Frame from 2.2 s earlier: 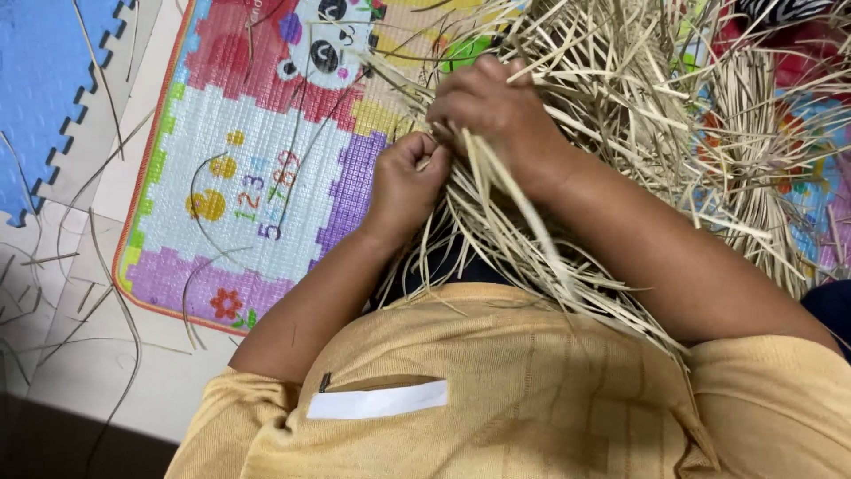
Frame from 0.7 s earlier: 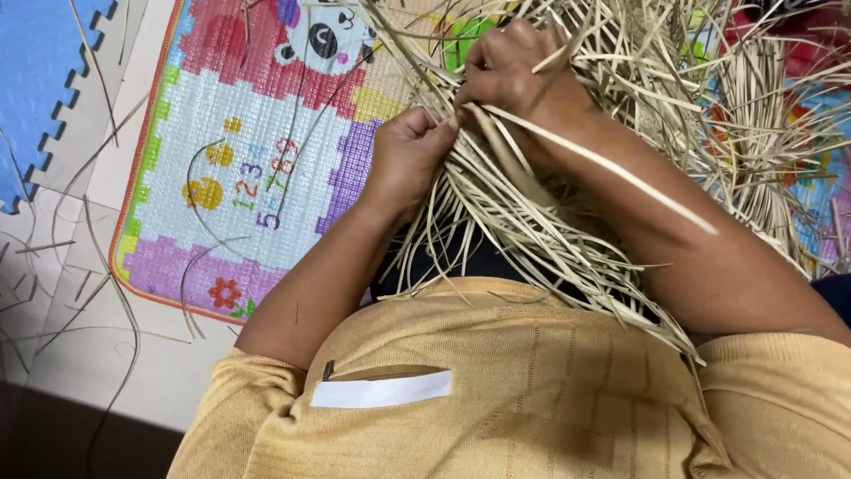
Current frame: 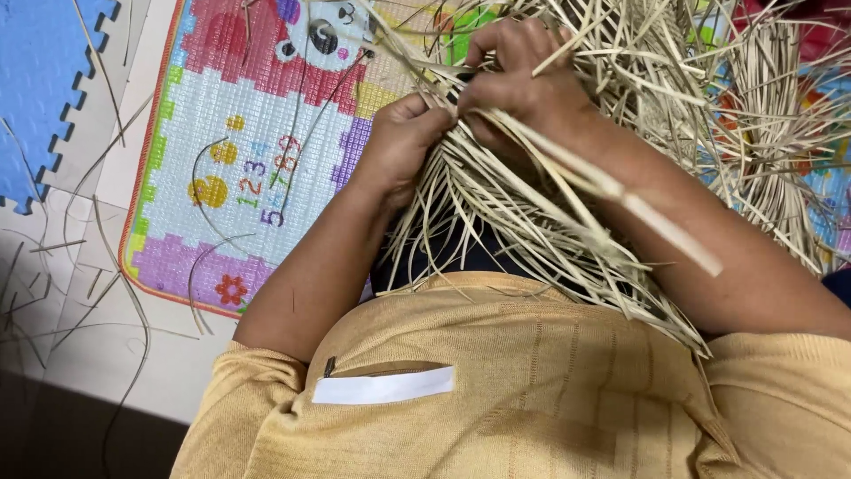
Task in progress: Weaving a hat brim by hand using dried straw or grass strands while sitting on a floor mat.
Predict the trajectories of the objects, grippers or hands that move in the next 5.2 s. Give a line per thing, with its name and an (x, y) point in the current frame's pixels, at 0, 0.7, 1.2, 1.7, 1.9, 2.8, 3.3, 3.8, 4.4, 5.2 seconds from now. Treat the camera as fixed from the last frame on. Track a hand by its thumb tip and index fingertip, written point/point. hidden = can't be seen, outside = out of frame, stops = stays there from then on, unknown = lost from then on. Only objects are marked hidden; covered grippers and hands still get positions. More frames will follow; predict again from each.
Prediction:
left hand: (448, 118)/(452, 117) (458, 113)/(456, 126) (447, 113)/(446, 120) (449, 120)/(454, 113) (458, 118)/(463, 117) (462, 105)/(457, 123) (463, 112)/(463, 112) (477, 121)/(474, 112) (471, 133)/(460, 135) (455, 88)/(460, 108)
right hand: (462, 124)/(474, 122) (466, 93)/(458, 90) (468, 106)/(475, 105) (472, 90)/(483, 82) (473, 97)/(465, 105) (491, 116)/(480, 118) (474, 65)/(469, 76) (482, 94)/(473, 83) (490, 111)/(482, 94) (491, 111)/(484, 76)

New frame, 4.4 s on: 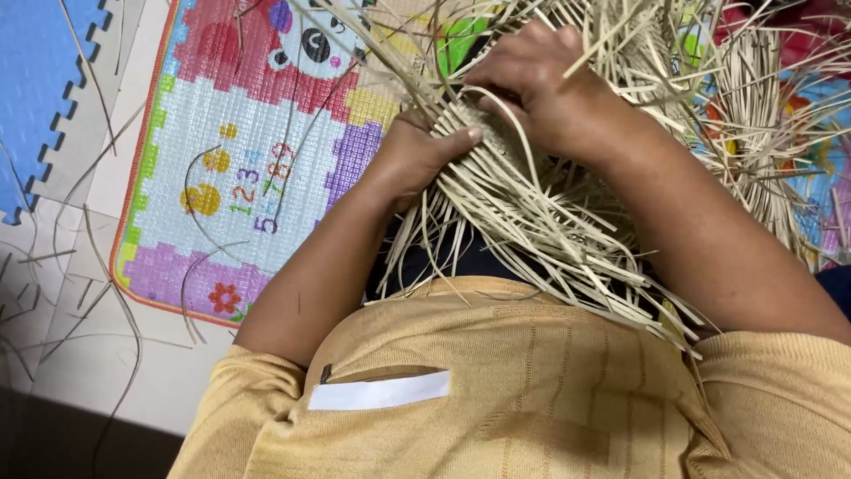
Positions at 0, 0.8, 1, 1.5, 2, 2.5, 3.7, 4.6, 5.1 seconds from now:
left hand: (467, 138)/(456, 141) (451, 95)/(456, 114) (455, 109)/(454, 114) (460, 114)/(457, 118) (454, 100)/(448, 109) (456, 102)/(454, 111) (461, 113)/(458, 124) (466, 107)/(455, 116) (477, 122)/(453, 117)
right hand: (485, 117)/(478, 100) (486, 117)/(480, 83) (479, 121)/(475, 98) (470, 107)/(463, 88) (489, 137)/(471, 113) (463, 25)/(455, 20) (480, 2)/(454, 18) unknown

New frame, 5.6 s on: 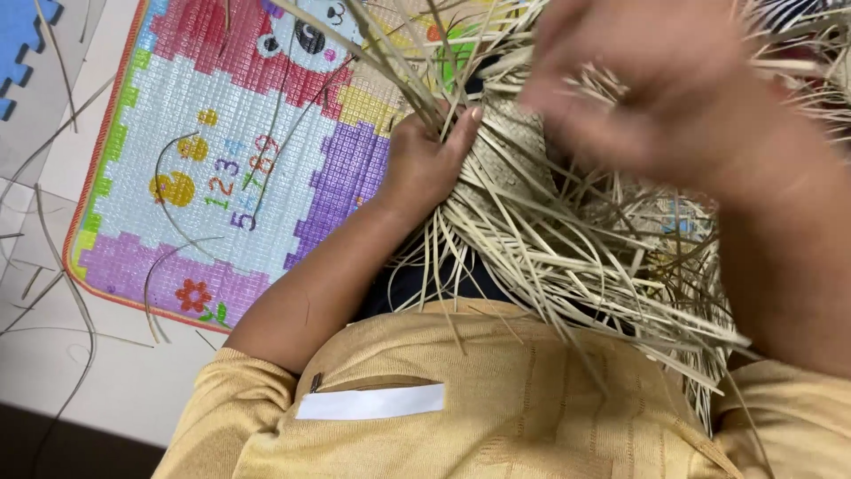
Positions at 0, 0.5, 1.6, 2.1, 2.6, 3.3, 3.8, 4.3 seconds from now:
partly woven straw hat: (578, 153) (565, 135) (592, 143) (589, 144) (587, 157) stops
single straw strand: hidden hidden hidden hidden (848, 160) (563, 200) (603, 161) (644, 122)
left hand: (478, 112)/(473, 141) (421, 75)/(429, 105) (426, 126)/(420, 158) (426, 132)/(420, 165) (370, 122)/(370, 127) (540, 201)/(538, 201) (366, 190)/(372, 197) (413, 176)/(418, 180)
right hand: (506, 76)/(541, 57) (509, 238)/(484, 199) (786, 262)/(771, 260) (717, 265)/(706, 277) (819, 192)/(814, 190) (599, 185)/(600, 189) unknown

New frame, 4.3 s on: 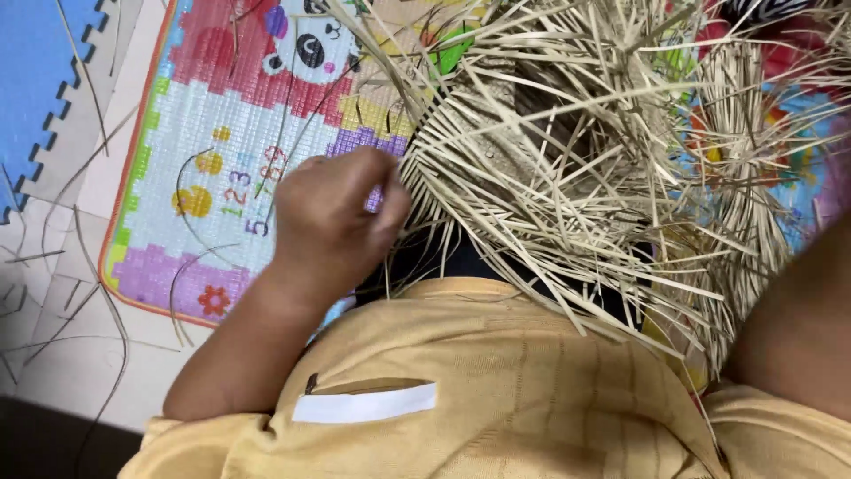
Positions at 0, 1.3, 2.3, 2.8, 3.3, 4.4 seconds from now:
single straw strand: (598, 101) (534, 87) (424, 138) (411, 155) (421, 135) (468, 70)
left hand: (378, 167)/(381, 169) (351, 165)/(361, 164) (383, 181)/(387, 183) (352, 202)/(370, 195) (413, 146)/(413, 147) (427, 126)/(415, 143)

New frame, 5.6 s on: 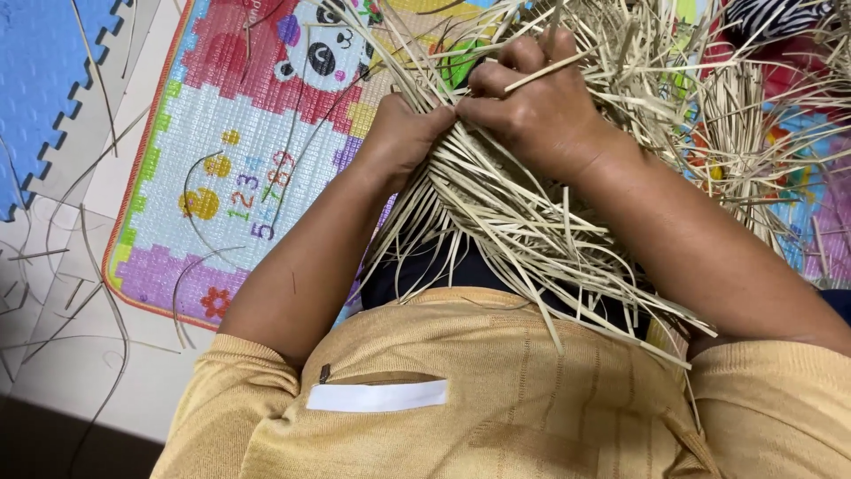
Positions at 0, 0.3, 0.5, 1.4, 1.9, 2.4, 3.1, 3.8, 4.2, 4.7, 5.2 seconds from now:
left hand: (449, 117)/(435, 119) (458, 115)/(428, 115) (455, 115)/(430, 120) (451, 111)/(447, 114) (450, 110)/(443, 110) (454, 104)/(456, 116) (453, 114)/(459, 108) (454, 121)/(458, 122) (452, 119)/(454, 131) (452, 110)/(454, 93) (454, 110)/(457, 111)
right hand: (468, 114)/(462, 109) (452, 107)/(453, 88) (463, 105)/(466, 108) (477, 122)/(466, 121) (462, 92)/(463, 90) (457, 93)/(461, 91) (464, 109)/(460, 109) (464, 92)/(464, 92) (486, 40)/(470, 18) (478, 88)/(482, 96) (482, 112)/(483, 115)

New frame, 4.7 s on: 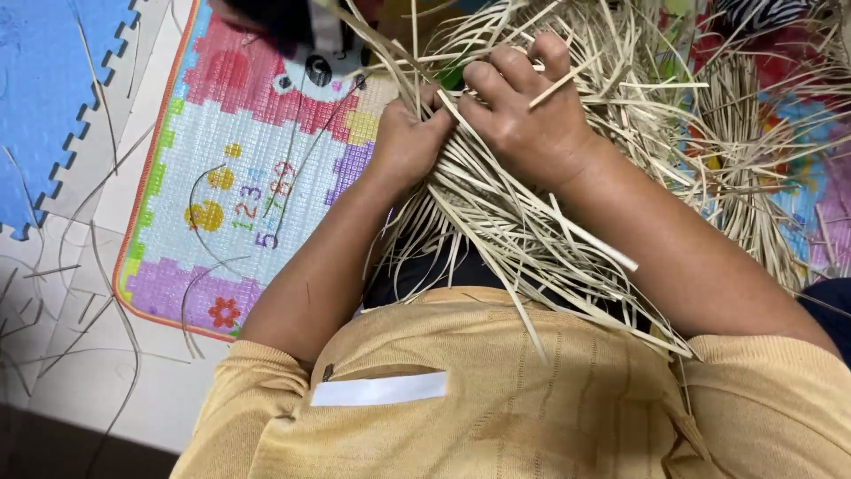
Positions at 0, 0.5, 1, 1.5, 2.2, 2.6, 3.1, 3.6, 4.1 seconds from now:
left hand: (446, 118)/(448, 102) (448, 118)/(451, 118) (452, 112)/(445, 116) (362, 87)/(372, 92) (436, 148)/(433, 153) (433, 147)/(430, 155) (434, 155)/(438, 153) (441, 143)/(436, 157) (444, 150)/(444, 144)
right hand: (470, 96)/(474, 104) (475, 119)/(476, 122) (454, 184)/(454, 176) (470, 188)/(474, 183) (479, 133)/(481, 139) (465, 149)/(445, 125) (454, 125)/(434, 123) (466, 158)/(445, 146) (423, 117)/(425, 117)

